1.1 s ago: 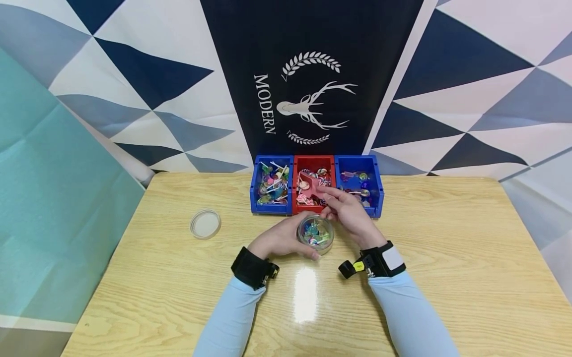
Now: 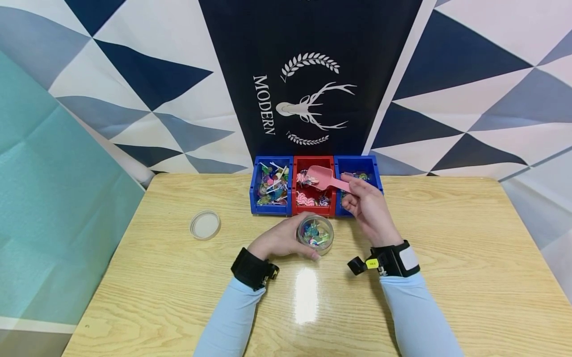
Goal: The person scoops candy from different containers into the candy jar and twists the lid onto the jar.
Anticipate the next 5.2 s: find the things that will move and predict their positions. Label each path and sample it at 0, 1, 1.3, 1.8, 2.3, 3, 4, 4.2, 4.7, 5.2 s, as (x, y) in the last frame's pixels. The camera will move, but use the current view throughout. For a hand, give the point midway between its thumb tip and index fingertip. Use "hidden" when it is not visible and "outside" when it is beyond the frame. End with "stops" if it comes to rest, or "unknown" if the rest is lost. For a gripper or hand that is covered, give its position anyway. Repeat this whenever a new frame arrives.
pink plastic scoop: (324, 178) (333, 186) (331, 203) (332, 207) (327, 185) (316, 180) (315, 179) stops
right hand: (356, 179) (376, 172) (367, 178) (364, 179) (361, 178) (330, 195) stops

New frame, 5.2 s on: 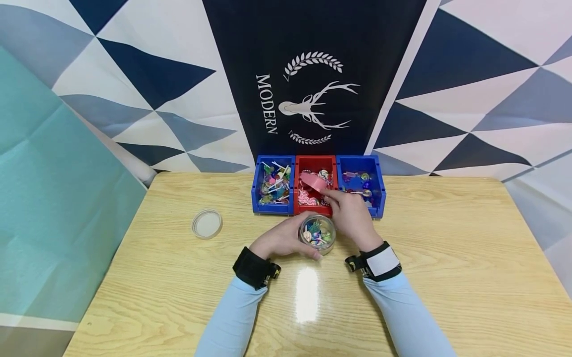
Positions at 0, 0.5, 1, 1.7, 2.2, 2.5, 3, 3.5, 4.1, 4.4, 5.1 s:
pink plastic scoop: (314, 181) (314, 186) (314, 189) (314, 188) (313, 188) (314, 185) (320, 184) (330, 193) (333, 213) (333, 212) (332, 195)
right hand: (333, 195) (332, 196) (333, 192) (332, 194) (332, 189) (341, 187) (357, 182) (368, 178) (360, 183) (362, 184) (367, 178)

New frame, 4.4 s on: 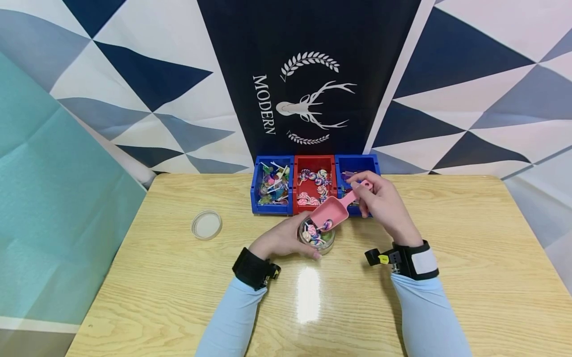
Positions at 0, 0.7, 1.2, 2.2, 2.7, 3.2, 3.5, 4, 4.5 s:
pink plastic scoop: (332, 211) (330, 195) (321, 185) (274, 193) (273, 197) (277, 195) (277, 198) (275, 194) (275, 193)
clear candy jar: (316, 236) (316, 234) (316, 235) (315, 236) (311, 240) (305, 244) (302, 248) (298, 251) (294, 249)
left hand: (331, 236) (331, 235) (331, 235) (331, 235) (324, 235) (318, 243) (316, 247) (313, 251) (308, 252)
right hand: (360, 183) (365, 178) (348, 181) (290, 188) (291, 203) (300, 207) (298, 211) (294, 211) (296, 206)

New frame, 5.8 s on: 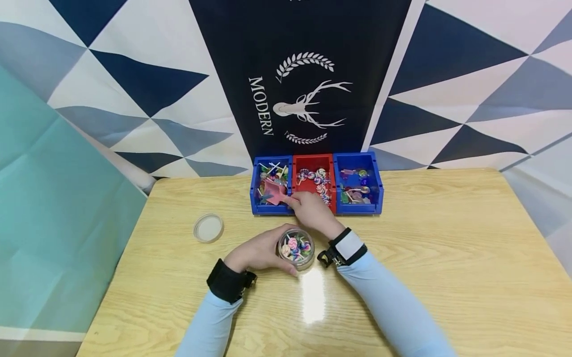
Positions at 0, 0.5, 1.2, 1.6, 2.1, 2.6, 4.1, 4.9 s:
pink plastic scoop: (275, 193) (273, 191) (277, 190) (278, 183) (293, 187) (306, 227) (303, 184) (278, 164)
right hand: (296, 204) (293, 205) (296, 202) (300, 196) (331, 197) (345, 220) (328, 186) (291, 173)

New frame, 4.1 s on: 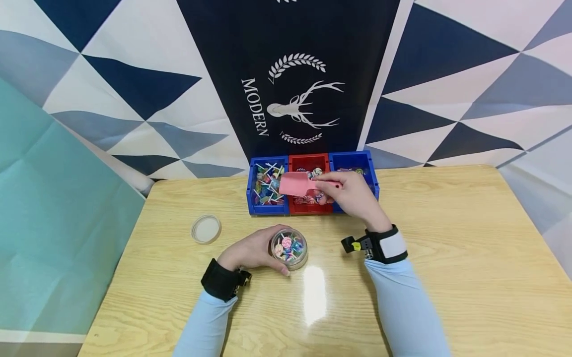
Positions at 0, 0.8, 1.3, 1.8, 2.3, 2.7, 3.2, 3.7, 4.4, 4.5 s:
pink plastic scoop: (298, 184) (273, 165) (273, 173) (274, 181) (274, 189) stops
right hand: (323, 186) (287, 173) (279, 173) (262, 173) (276, 167) (289, 175) (290, 190) (292, 192) stops

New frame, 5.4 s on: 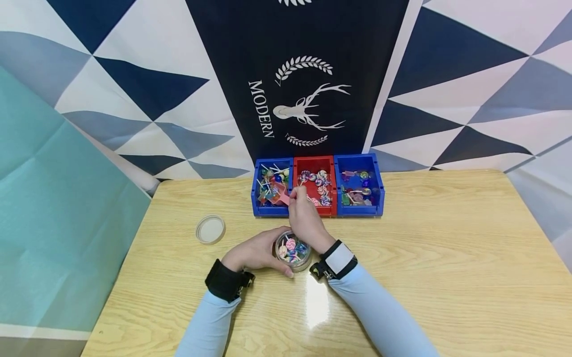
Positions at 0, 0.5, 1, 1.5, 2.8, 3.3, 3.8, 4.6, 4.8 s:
pink plastic scoop: (280, 193) (279, 193) (278, 193) (278, 193) (281, 188) (285, 185) (304, 186) (324, 241) (316, 243)
orange and purple swirl lollipops: (274, 194) (273, 195) (272, 194) (272, 193) (272, 189) (275, 187) (294, 188) (314, 243) (307, 245)
right hand: (300, 197) (301, 198) (304, 197) (304, 197) (310, 194) (317, 191) (342, 195) (368, 244) (358, 246)

